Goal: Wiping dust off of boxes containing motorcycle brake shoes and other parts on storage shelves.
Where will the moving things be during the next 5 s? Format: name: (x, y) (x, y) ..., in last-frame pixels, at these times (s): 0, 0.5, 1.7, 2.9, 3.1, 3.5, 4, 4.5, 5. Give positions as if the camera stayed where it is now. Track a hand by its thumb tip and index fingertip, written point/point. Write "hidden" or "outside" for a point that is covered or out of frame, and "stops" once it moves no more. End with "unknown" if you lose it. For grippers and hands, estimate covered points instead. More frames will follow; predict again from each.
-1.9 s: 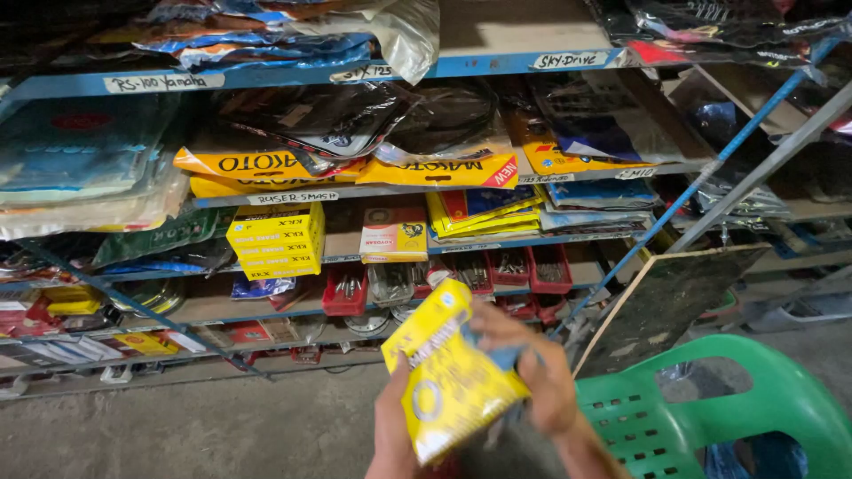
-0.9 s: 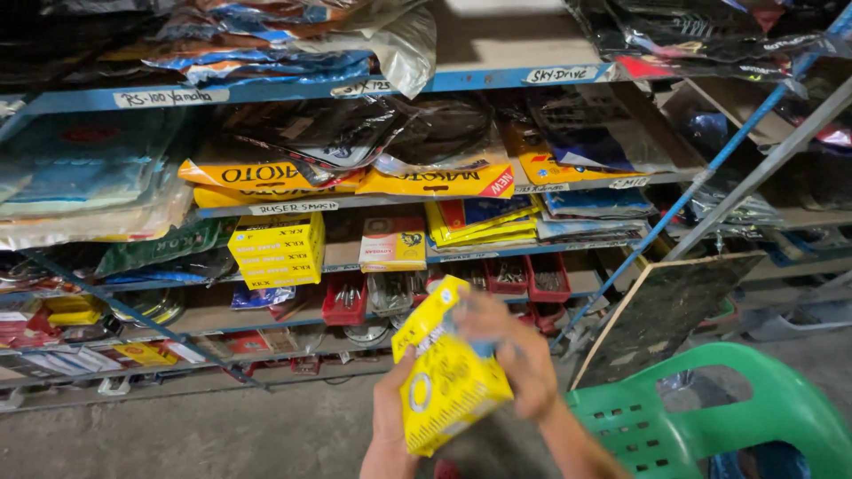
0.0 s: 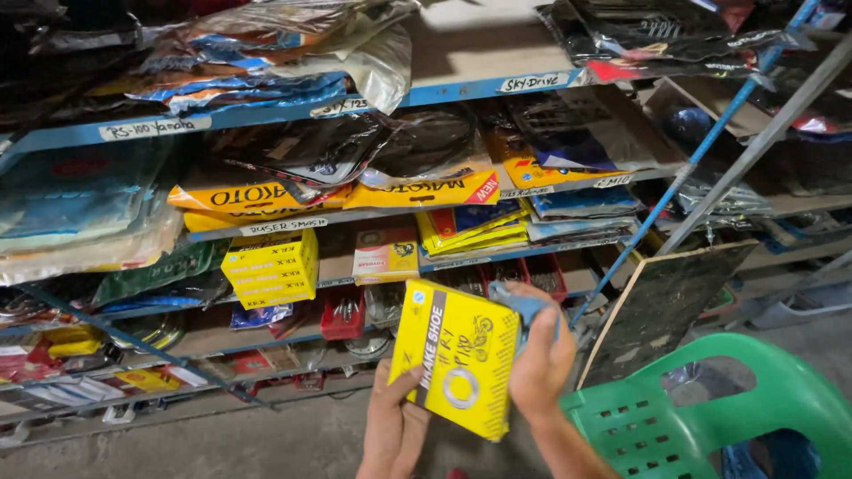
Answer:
yellow KRX brake shoe box: (454, 358) (437, 352) (423, 347) (419, 329) (420, 344) (419, 342) (415, 330) (423, 332) (399, 326)
blue cleaning cloth: (523, 307) (458, 332) (444, 387) (429, 388) (447, 308) (452, 304) (447, 288) (483, 326) (440, 355)
left hand: (416, 373)/(407, 370) (402, 371)/(419, 351) (396, 367)/(409, 337) (398, 359)/(420, 347) (403, 363)/(424, 355) (405, 362)/(428, 353) (414, 362)/(423, 344) (357, 357)/(389, 318) (378, 348)/(395, 336)
right hand: (543, 314)/(514, 296) (475, 348)/(441, 328) (459, 410)/(424, 385) (439, 399)/(411, 376) (441, 331)/(434, 301) (449, 324)/(440, 295) (453, 316)/(438, 284) (475, 359)/(477, 300) (455, 368)/(420, 342)

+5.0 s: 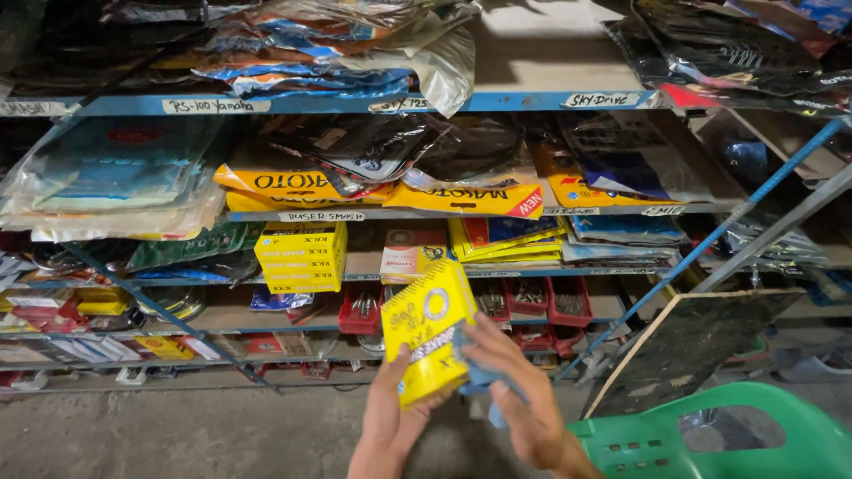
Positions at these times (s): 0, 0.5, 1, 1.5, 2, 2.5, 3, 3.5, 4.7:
yellow KRX brake shoe box: (429, 331) (443, 348) (450, 351) (449, 352) (436, 369) (418, 344) (343, 293) (282, 255) (291, 236)
blue cleaning cloth: (479, 370) (478, 392) (489, 393) (455, 386) (474, 352) (492, 362) (402, 324) (339, 296) (345, 238)
left hand: (406, 351)/(423, 341) (413, 365)/(436, 359) (424, 365)/(447, 359) (433, 373)/(448, 360) (421, 379)/(440, 376) (401, 361)/(402, 351) (328, 343)/(308, 318) (267, 291)/(251, 267) (279, 244)/(264, 234)
right hand: (495, 387)/(458, 353) (489, 417)/(452, 383) (502, 397)/(465, 374) (457, 401)/(427, 374) (461, 362)/(446, 335) (477, 350)/(470, 328) (394, 308)/(391, 301) (334, 275)/(338, 269) (324, 237)/(342, 240)

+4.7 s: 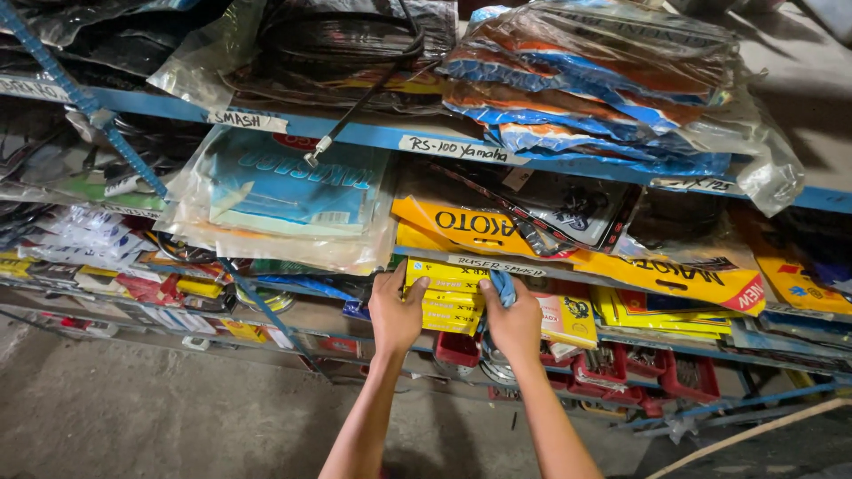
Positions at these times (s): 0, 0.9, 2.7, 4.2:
yellow KRX brake shoe box: (446, 275) (453, 277) (476, 297) (476, 297)
blue cleaning cloth: (503, 286) (502, 301) (636, 475) outside
red, white and yellow Koyosan brake shoe box: (564, 315) (564, 315) (581, 385) (651, 435)
left hand: (428, 280)/(406, 262) (428, 285)/(416, 271) (528, 414)/(554, 382) (621, 459)/(652, 440)
right hand: (482, 283)/(493, 284) (481, 297)/(491, 294) (622, 444)/(597, 421) outside

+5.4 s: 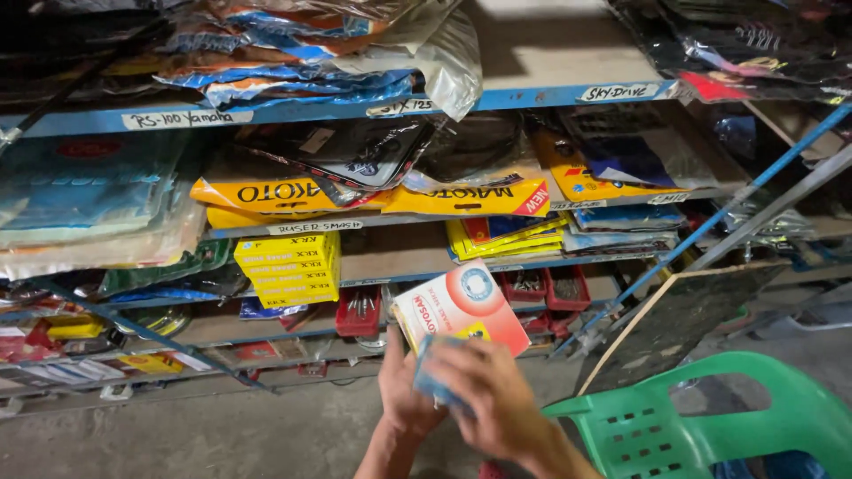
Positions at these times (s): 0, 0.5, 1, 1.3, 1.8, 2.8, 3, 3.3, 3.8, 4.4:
blue cleaning cloth: (437, 374) (452, 368) (459, 311) (422, 335) (434, 311) (437, 323) (439, 336) (455, 331) (440, 337) (435, 356)
red, white and yellow Koyosan brake shoe box: (462, 319) (481, 339) (444, 356) (452, 346) (451, 361) (455, 373) (460, 376) (469, 382) (460, 384) (465, 368)
left hand: (392, 329)/(444, 313) (436, 359)/(464, 331) (407, 366)/(438, 338) (410, 373)/(441, 341) (421, 380)/(452, 347) (448, 416)/(467, 350) (456, 411)/(473, 358) (458, 429)/(484, 358) (453, 425)/(472, 363) (461, 412)/(473, 364)
right hand: (450, 396)/(426, 360) (455, 391)/(435, 356) (457, 341)/(451, 296) (429, 369)/(415, 319) (446, 334)/(426, 298) (449, 324)/(438, 311) (453, 335)/(442, 323) (471, 325)/(463, 315) (457, 331)/(449, 323) (440, 350)/(429, 339)

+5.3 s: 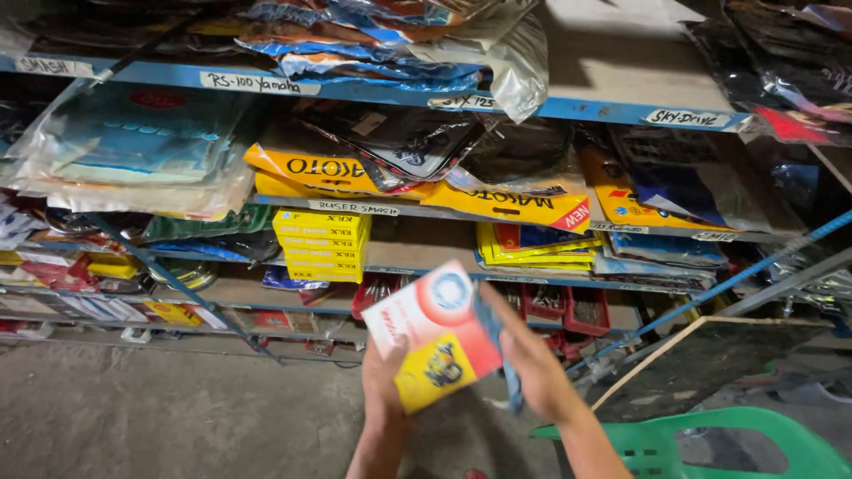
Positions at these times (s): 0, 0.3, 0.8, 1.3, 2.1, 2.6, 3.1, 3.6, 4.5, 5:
blue cleaning cloth: (495, 335) (507, 310) (510, 309) (503, 333) (539, 321) (519, 316) (520, 311) (515, 329) (530, 320) (517, 320)
red, white and yellow Koyosan brake shoe box: (433, 337) (465, 361) (474, 362) (451, 350) (477, 358) (471, 352) (473, 355) (466, 340) (460, 352) (463, 359)
left hand: (405, 345)/(404, 327) (432, 363)/(415, 321) (439, 361)/(419, 322) (422, 354)/(411, 325) (442, 364)/(430, 353) (438, 362)/(440, 346) (442, 365)/(449, 354) (438, 355)/(444, 347) (424, 353)/(421, 348) (429, 368)/(421, 338)
right hand: (498, 331)/(480, 285) (507, 320)/(496, 274) (512, 322)/(500, 276) (498, 339)/(493, 289) (533, 326)/(531, 305) (514, 334)/(514, 298) (517, 329)/(517, 293) (511, 342)/(517, 303) (524, 345)/(541, 305) (515, 347)/(508, 299)

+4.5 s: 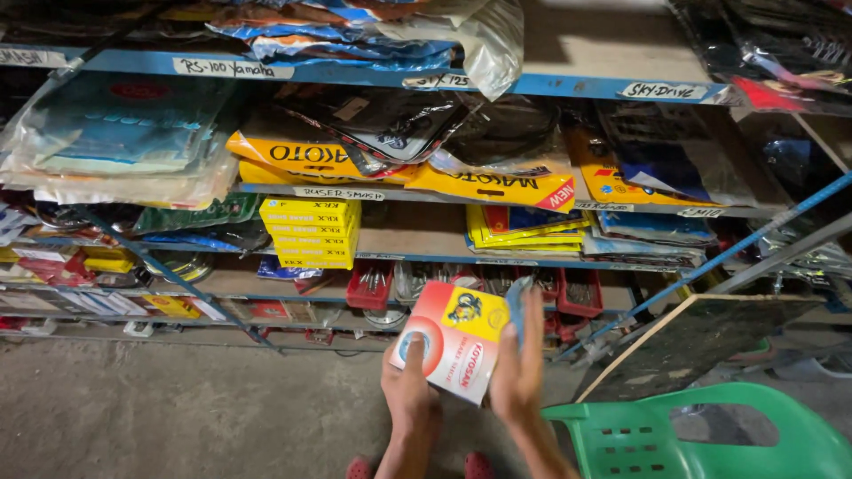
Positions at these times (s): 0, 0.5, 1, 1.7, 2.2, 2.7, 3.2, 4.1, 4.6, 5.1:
blue cleaning cloth: (516, 306) (503, 307) (500, 298) (490, 303) (513, 324) (485, 364) (490, 330) (479, 281) (490, 320) (492, 340)
red, white and yellow Koyosan brake shoe box: (451, 341) (453, 347) (453, 342) (435, 334) (442, 333) (430, 332) (437, 325) (436, 328) (434, 325) (426, 319)
left hand: (414, 343)/(413, 338) (419, 357)/(412, 328) (413, 344)/(410, 321) (398, 344)/(363, 310) (392, 338)/(373, 310) (389, 332)/(407, 311) (390, 333)/(391, 314) (384, 337)/(375, 308) (384, 333)/(376, 307) (381, 328)/(375, 307)
right hand: (511, 331)/(528, 291) (501, 333)/(494, 287) (506, 325)/(488, 275) (506, 295)/(468, 271) (531, 309)/(488, 289) (506, 376)/(467, 336) (503, 341)/(468, 308) (496, 297)/(463, 269) (503, 305)/(471, 282) (513, 311)/(483, 289)

